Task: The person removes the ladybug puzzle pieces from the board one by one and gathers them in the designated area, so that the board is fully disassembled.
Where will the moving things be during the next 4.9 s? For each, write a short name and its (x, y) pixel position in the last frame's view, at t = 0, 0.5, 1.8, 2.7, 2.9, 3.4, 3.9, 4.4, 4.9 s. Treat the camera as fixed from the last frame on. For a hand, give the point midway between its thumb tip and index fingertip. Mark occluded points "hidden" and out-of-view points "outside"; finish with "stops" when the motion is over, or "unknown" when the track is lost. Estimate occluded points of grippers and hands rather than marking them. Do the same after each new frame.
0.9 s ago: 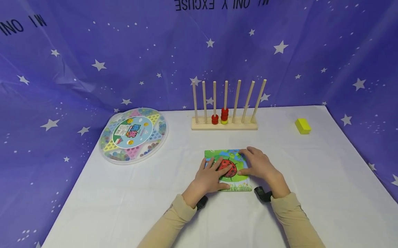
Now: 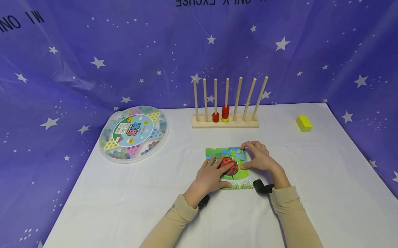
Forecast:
blue and green corner puzzle piece: (238, 154) (239, 153) (294, 151) stops
blue, green and red edge puzzle piece: (226, 154) (226, 154) (226, 154) (226, 154) (226, 154) (227, 154) (227, 154) (227, 155) (236, 146)
right hand: (241, 159) (240, 157) (296, 150) (253, 145) (235, 156) (232, 159) (231, 156) (229, 154) (240, 148)

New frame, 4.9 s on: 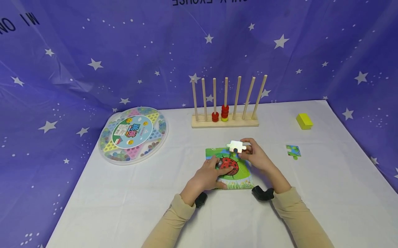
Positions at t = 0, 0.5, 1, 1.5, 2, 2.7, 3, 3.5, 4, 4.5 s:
blue, green and red edge puzzle piece: (236, 146) (275, 146) stops
green corner puzzle piece with ladybug antenna: (213, 153) (213, 153) (213, 153) (213, 153) (213, 153) (213, 153) (214, 153) (214, 153) (229, 144) (254, 148)
right hand: (240, 148) (279, 146) (280, 150) (256, 144) (220, 157) (218, 156) (217, 155) (215, 154) (232, 142) (257, 147)

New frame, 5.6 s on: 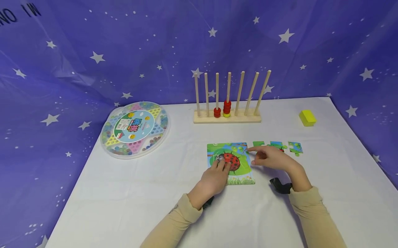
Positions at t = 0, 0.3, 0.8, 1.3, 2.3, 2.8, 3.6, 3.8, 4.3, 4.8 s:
green edge puzzle piece with red ladybug tail: (243, 163) (243, 163) (243, 162) (242, 161) (280, 160) (300, 162) stops
left hand: (228, 171) (229, 171) (229, 171) (228, 173) (229, 173) (229, 173) (229, 173) (228, 172) (223, 168) (218, 164)
right hand: (249, 157) (245, 165) (244, 164) (242, 163) (280, 161) (300, 163) (260, 162) (241, 162) (229, 164) (228, 162)

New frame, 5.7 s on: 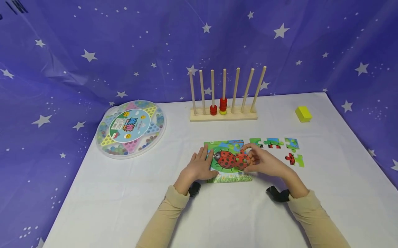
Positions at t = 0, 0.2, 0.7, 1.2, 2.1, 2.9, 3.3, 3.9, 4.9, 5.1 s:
red black-spotted puzzle piece: (243, 161) (259, 158) (277, 158) stops
green edge puzzle piece with ladybug head: (215, 161) (215, 161) (215, 161) (215, 161) (213, 161) (214, 160) (219, 159) (259, 158) stops
right hand: (243, 161) (260, 158) (279, 158) (279, 155) (216, 164) (217, 161) (223, 161) (261, 158) (239, 170) (238, 171)

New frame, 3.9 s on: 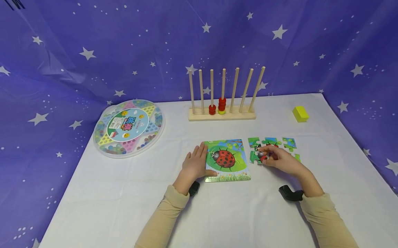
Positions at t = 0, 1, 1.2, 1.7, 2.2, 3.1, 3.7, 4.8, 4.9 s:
light green and white corner puzzle piece: (241, 173) (239, 172) (239, 172) (239, 172) (240, 172) (243, 171) (276, 170) hidden hidden
right hand: (260, 157) (238, 169) (237, 170) (237, 170) (238, 170) (240, 171) (277, 170) (274, 163) (259, 163)

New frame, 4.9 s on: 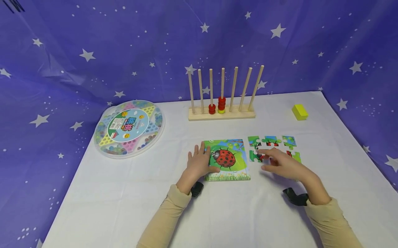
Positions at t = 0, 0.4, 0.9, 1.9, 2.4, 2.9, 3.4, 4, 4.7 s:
grass edge puzzle piece with ladybug legs: (227, 174) (226, 173) (227, 171) (270, 170) (278, 175) stops
green and white grass corner puzzle piece: (213, 175) (213, 175) (213, 175) (213, 175) (213, 175) (213, 175) (213, 175) (215, 173) (219, 168)
right hand: (259, 162) (230, 170) (229, 173) (274, 171) (282, 175) (263, 166) (221, 166) (214, 171) (218, 166)

